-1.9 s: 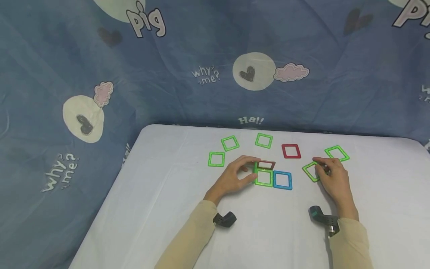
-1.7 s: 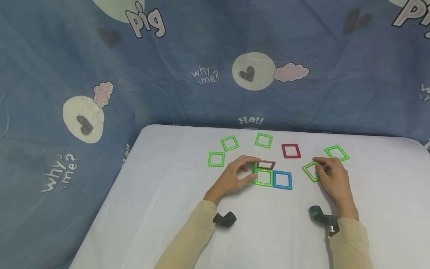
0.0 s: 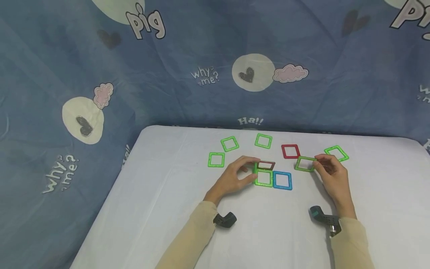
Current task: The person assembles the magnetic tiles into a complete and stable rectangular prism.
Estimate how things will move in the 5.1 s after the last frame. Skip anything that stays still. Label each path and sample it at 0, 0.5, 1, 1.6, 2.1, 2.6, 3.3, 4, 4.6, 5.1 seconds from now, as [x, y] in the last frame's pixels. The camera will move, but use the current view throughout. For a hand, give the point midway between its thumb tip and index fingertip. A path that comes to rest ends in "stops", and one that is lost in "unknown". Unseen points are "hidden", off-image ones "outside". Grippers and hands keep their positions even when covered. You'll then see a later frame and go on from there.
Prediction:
green square magnetic tile: [306, 164] [303, 164] [301, 165] [299, 165] [295, 164] [292, 165] [290, 167] [287, 167] stops
right hand: [308, 159] [304, 159] [302, 161] [300, 161] [297, 161] [294, 162] [291, 164] [288, 165] stops

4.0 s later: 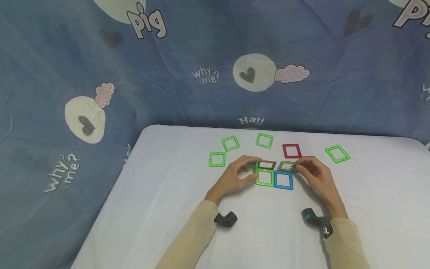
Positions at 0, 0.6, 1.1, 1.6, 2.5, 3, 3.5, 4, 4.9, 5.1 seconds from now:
right hand: [289, 165] [287, 165] [286, 166] [286, 166] [285, 166] [285, 166] [285, 165] [298, 160] [327, 158] [327, 160]

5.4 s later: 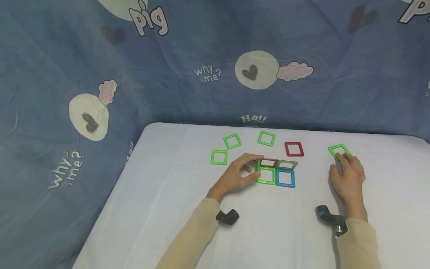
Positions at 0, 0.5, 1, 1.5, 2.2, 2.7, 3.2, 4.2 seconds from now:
green square magnetic tile: [340, 152] [339, 156] [337, 160] [332, 157] [340, 161] [328, 165] [324, 167] [312, 173]
right hand: [330, 158] [329, 159] [325, 160] [327, 154] [334, 153] [327, 156] [324, 157] [310, 162]

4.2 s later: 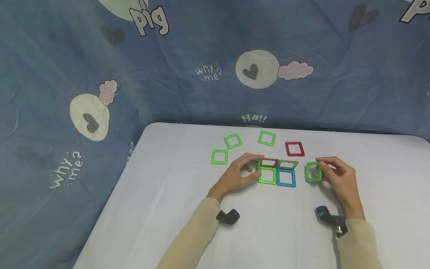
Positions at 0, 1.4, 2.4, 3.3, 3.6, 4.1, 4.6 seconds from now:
green square magnetic tile: [314, 172] [306, 177] [303, 177] [301, 175] stops
right hand: [311, 161] [301, 166] [298, 165] [296, 164] [295, 165] stops

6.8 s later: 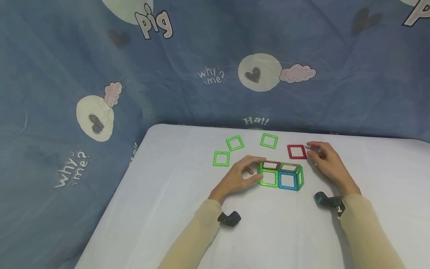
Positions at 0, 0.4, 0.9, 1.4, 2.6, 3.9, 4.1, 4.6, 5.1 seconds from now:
red square magnetic tile: [297, 152] [297, 152] [297, 152] [301, 153] [315, 154] [305, 158] [301, 159] [295, 162] [288, 167]
right hand: [300, 148] [295, 149] [293, 151] [301, 151] [317, 155] [308, 156] [304, 158] [297, 161] [289, 166]

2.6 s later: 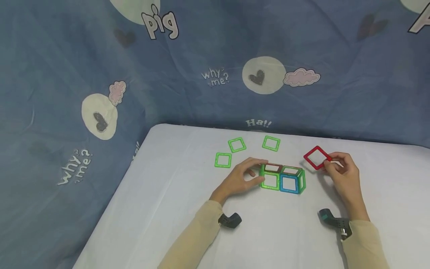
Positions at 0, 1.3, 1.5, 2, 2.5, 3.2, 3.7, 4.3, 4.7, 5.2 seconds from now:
red square magnetic tile: [318, 158] [308, 161] [304, 163] [298, 166] [291, 170] [284, 176] [280, 178] [276, 183] [274, 183] [273, 185]
right hand: [319, 159] [311, 159] [306, 161] [299, 164] [291, 169] [284, 174] [281, 177] [277, 180] [275, 183] [274, 183]

